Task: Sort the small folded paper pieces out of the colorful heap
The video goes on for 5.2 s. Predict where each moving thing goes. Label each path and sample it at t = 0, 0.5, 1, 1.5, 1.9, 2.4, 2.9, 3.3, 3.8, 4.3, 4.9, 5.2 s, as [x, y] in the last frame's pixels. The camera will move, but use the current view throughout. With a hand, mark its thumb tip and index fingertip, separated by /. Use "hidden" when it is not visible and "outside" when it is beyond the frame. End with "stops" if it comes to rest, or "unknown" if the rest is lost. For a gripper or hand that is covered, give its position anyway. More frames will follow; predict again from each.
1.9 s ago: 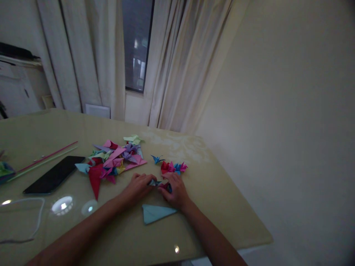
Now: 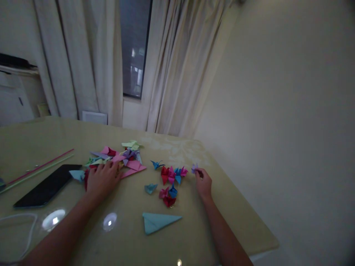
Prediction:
small teal paper flower: [151, 189] [151, 189] [151, 189] [151, 189] [159, 196] stops
small light pink paper flower: hidden hidden [145, 183] [167, 186] [184, 170] [192, 169] [200, 166] [196, 175] stops
pink folded paper triangle: [118, 158] [118, 158] [118, 158] [118, 158] [118, 158] [125, 163] [133, 168] [139, 173] [157, 186] [167, 194] [160, 192] [169, 183]
left hand: [120, 169]/[118, 164] [118, 165]/[123, 162] [143, 173]/[150, 168] [153, 182]/[154, 173] [155, 189]/[159, 181] [122, 167]/[121, 165] [116, 164]/[120, 161] [133, 176]/[132, 174] [154, 192]/[154, 172] [158, 187]/[162, 180] [155, 186]/[155, 189] [158, 194]/[158, 190]
right hand: [196, 170]/[194, 169] [193, 174]/[189, 171] [170, 183]/[168, 176] [171, 183]/[171, 181] [185, 173]/[186, 174] [192, 170]/[198, 165] [203, 167]/[202, 167] [195, 174]/[197, 176] [190, 173]/[190, 175] [168, 198]/[168, 187] [160, 205]/[156, 198] [179, 187]/[175, 188]

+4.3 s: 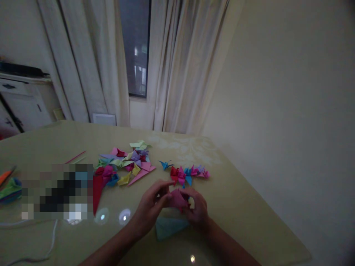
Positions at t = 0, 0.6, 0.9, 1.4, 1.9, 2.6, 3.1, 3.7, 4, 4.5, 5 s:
pink folded paper triangle: [177, 199] [170, 198] [180, 188] [184, 178] [157, 216] [156, 224] [159, 225] stops
pink folded paper triangle: [143, 174] [143, 174] [143, 174] [143, 174] [143, 174] [143, 174] [143, 174] [143, 174] [143, 174] [146, 169] [156, 171]
yellow paper flower: [124, 180] [124, 180] [124, 180] [124, 180] [124, 180] [124, 180] [144, 184] [165, 189] [170, 192] [168, 187] [168, 187]
left hand: [168, 191]/[171, 183] [165, 191]/[164, 193] [168, 198]/[168, 194] [165, 227]/[167, 215] [148, 212]/[155, 208] [154, 215]/[154, 210] [127, 176]/[124, 177] [164, 188]/[164, 191] [163, 187]/[167, 187] [135, 178]/[139, 179] [159, 181]/[158, 181]
right hand: [179, 202]/[178, 190] [171, 210]/[165, 203] [190, 191]/[185, 191] [192, 185]/[191, 191] [170, 221]/[169, 218] [162, 239]/[167, 221] [168, 218]/[169, 211] [172, 199]/[172, 186] [168, 203]/[169, 187] [166, 205]/[165, 189] [171, 195]/[172, 182]

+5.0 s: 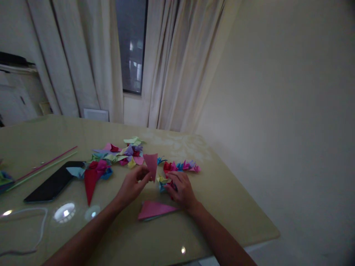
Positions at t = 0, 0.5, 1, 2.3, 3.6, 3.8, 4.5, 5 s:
pink folded paper triangle: [151, 165] [159, 185] [155, 196] [157, 205] [157, 205] [157, 205] hidden hidden
pink folded paper triangle: hidden [140, 160] [140, 160] [140, 160] [138, 160] [149, 174] [155, 195] [153, 200]
yellow paper flower: [131, 163] [131, 163] [131, 163] [169, 182] stops
left hand: [153, 173]/[152, 174] [159, 185]/[160, 179] [147, 187]/[151, 190] [162, 192]/[168, 187] [140, 164]/[141, 164] [144, 168]/[143, 171] [155, 178]/[152, 181] [120, 166]/[120, 164]
right hand: [164, 187]/[165, 175] [170, 188]/[166, 185] [170, 200]/[164, 196] [172, 187]/[168, 184] [173, 187]/[170, 183] [166, 205]/[166, 182] [165, 209]/[160, 202] [162, 207]/[159, 202]

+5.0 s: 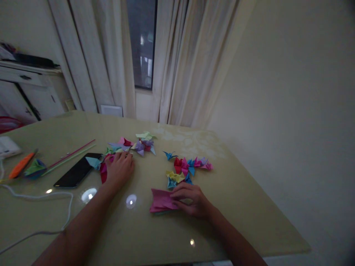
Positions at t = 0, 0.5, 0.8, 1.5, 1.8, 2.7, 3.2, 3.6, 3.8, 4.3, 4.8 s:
pale green paper flower: [125, 153] [125, 154] [125, 155] [166, 171] [181, 179] [208, 169] [199, 169] stops
dark magenta paper flower: [129, 161] [129, 161] [129, 161] [129, 161] [129, 161] [139, 159] [148, 162] [166, 178] [171, 173] [203, 186] [201, 187]
bright pink paper lily: [117, 159] [117, 159] [117, 159] [117, 159] [117, 159] [117, 159] [117, 159] [117, 159] [117, 159] [132, 156] [139, 163]
left hand: [132, 160]/[132, 158] [128, 153]/[130, 150] [127, 152]/[129, 150] [159, 175]/[163, 175] [171, 188]/[179, 185] [141, 159]/[142, 159] [156, 163]/[155, 160] [171, 184]/[174, 175] [166, 176]/[169, 166] [131, 164]/[133, 163] [136, 164]/[137, 162]
right hand: [173, 204]/[170, 199] [176, 200]/[169, 194] [174, 204]/[168, 197] [175, 196]/[175, 183] [185, 185]/[182, 182] [209, 172]/[208, 172] [199, 171]/[199, 165] [173, 181]/[170, 175] [179, 174]/[177, 175] [208, 186]/[206, 189] [183, 171]/[180, 171]

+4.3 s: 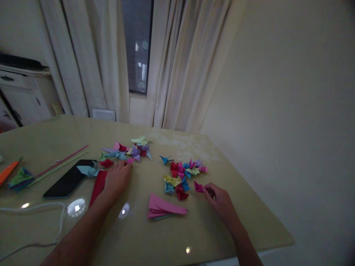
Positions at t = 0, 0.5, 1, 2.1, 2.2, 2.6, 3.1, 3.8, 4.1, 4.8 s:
bright pink paper lily: [129, 161] [136, 168] [167, 179] [206, 173] [208, 172] [205, 172] [204, 167] stops
blue paper flower: [117, 175] [117, 175] [117, 175] [139, 174] [139, 173] [143, 172] [158, 176] [179, 165] [201, 175] [199, 181]
purple paper lily: [134, 153] [134, 153] [134, 153] [134, 153] [134, 153] [134, 153] [134, 153] [137, 151] [142, 161] [166, 173]
left hand: [127, 169]/[129, 168] [132, 169]/[134, 168] [159, 181]/[165, 180] [140, 177]/[145, 166] [140, 176]/[143, 167] [144, 175]/[147, 167] [155, 179]/[161, 171] [139, 163]/[138, 152] [140, 161]/[140, 157] [160, 172]/[163, 170]
right hand: [204, 188]/[202, 191] [180, 174]/[177, 175] [172, 180]/[170, 175] [209, 172]/[209, 172] [212, 172]/[211, 172] [209, 171]/[208, 173] [190, 170]/[188, 168] [184, 165]/[182, 164] [205, 176]/[203, 175] [171, 171]/[169, 165]

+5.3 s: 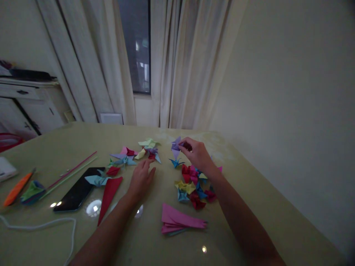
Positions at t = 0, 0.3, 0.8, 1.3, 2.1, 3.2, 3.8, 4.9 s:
purple paper lily: [176, 146] [189, 146] [190, 155] hidden hidden hidden hidden [191, 161]
purple paper lily: [152, 151] [152, 151] [153, 153] [162, 153] [180, 164] [186, 164] stops
light blue folded paper triangle: [158, 158] [158, 158] [158, 158] [158, 158] [158, 158] [161, 162] [171, 174] [180, 221]
small red paper flower: [151, 157] [151, 157] [151, 157] [151, 157] [151, 157] [151, 157] [151, 157] [163, 175]
left hand: [155, 167]/[155, 161] [156, 163]/[159, 158] [151, 154]/[152, 151] [160, 158]/[162, 156] [159, 161]/[158, 156] [157, 161]/[158, 162] [166, 175]/[167, 173] [160, 180]/[166, 166]
right hand: [179, 147]/[177, 147] [191, 145]/[189, 146] [193, 154]/[191, 156] [180, 154]/[176, 151] [183, 157]/[183, 159] [183, 150]/[183, 149] [185, 167]/[182, 170] [195, 214]/[191, 209]

